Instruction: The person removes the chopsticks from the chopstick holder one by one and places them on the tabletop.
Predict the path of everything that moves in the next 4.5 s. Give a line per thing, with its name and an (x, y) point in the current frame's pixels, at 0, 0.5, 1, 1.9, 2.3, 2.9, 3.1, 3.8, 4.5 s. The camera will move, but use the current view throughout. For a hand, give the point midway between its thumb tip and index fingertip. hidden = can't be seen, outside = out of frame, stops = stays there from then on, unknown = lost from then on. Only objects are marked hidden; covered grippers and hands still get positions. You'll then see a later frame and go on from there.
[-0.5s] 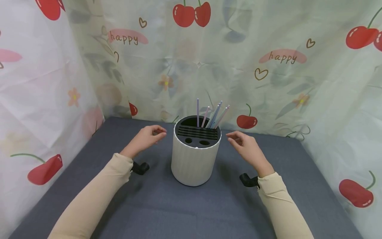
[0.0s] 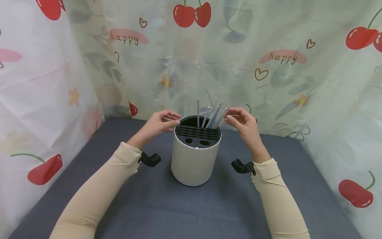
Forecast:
pink chopstick: (222, 117) (222, 117) (222, 117) (221, 117) (221, 117) (253, 79) (273, 74) (227, 163) (226, 168)
right hand: (226, 115) (220, 117) (220, 118) (220, 119) (218, 120) (257, 70) (280, 57) (226, 141) (223, 149)

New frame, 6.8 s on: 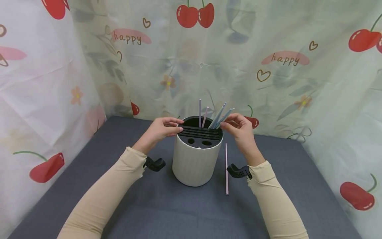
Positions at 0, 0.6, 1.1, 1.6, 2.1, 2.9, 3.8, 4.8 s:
pale green chopstick: (224, 118) (269, 84) (247, 139) (237, 170) stops
light blue chopstick: hidden (226, 119) (226, 119) (226, 119) (226, 119) (226, 119) (226, 119) (238, 103)
right hand: (222, 121) (276, 71) (246, 118) (233, 150) (232, 151) (232, 151) (229, 117) (243, 97)

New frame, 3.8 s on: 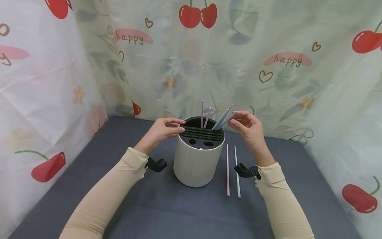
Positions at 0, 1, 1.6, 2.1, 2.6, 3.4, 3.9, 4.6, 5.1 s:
light blue chopstick: (227, 121) (240, 104) (259, 122) (249, 166) (247, 173) stops
right hand: (231, 118) (245, 98) (261, 101) (245, 145) (242, 153) (241, 154) (243, 147) (233, 115) (224, 121)

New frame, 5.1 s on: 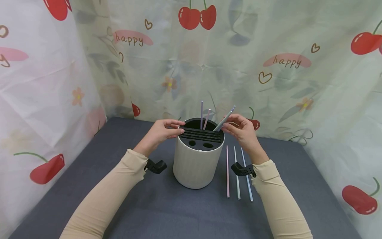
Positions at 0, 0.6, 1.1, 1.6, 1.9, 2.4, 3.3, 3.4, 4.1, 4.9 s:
light blue chopstick: (225, 119) (247, 102) (266, 125) (255, 167) (252, 173) (252, 174) (251, 174) (252, 174) (250, 172) (250, 172)
right hand: (224, 122) (257, 92) (269, 103) (250, 145) (246, 153) (245, 155) (244, 156) (244, 156) (246, 145) (233, 118)

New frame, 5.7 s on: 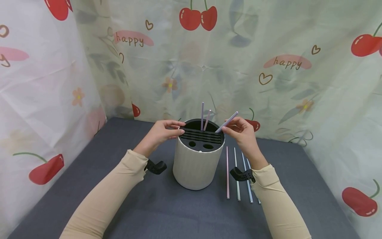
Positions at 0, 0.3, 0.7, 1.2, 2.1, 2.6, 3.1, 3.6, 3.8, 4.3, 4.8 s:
purple chopstick: (227, 121) (228, 121) (234, 110) (276, 92) (260, 174) (258, 177) stops
right hand: (223, 126) (223, 124) (234, 107) (285, 76) (254, 153) (250, 157) (250, 158) (250, 158) (251, 154) (246, 122) (229, 122)

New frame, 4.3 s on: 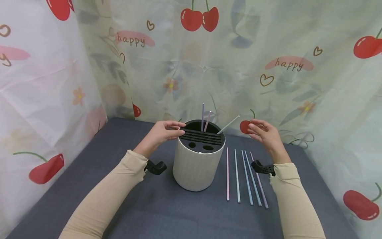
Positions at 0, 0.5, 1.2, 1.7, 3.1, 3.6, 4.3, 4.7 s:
pale green chopstick: (229, 125) (229, 125) (228, 124) (242, 107) (243, 174) stops
right hand: (247, 123) (229, 124) (223, 127) (244, 103) (239, 153) stops

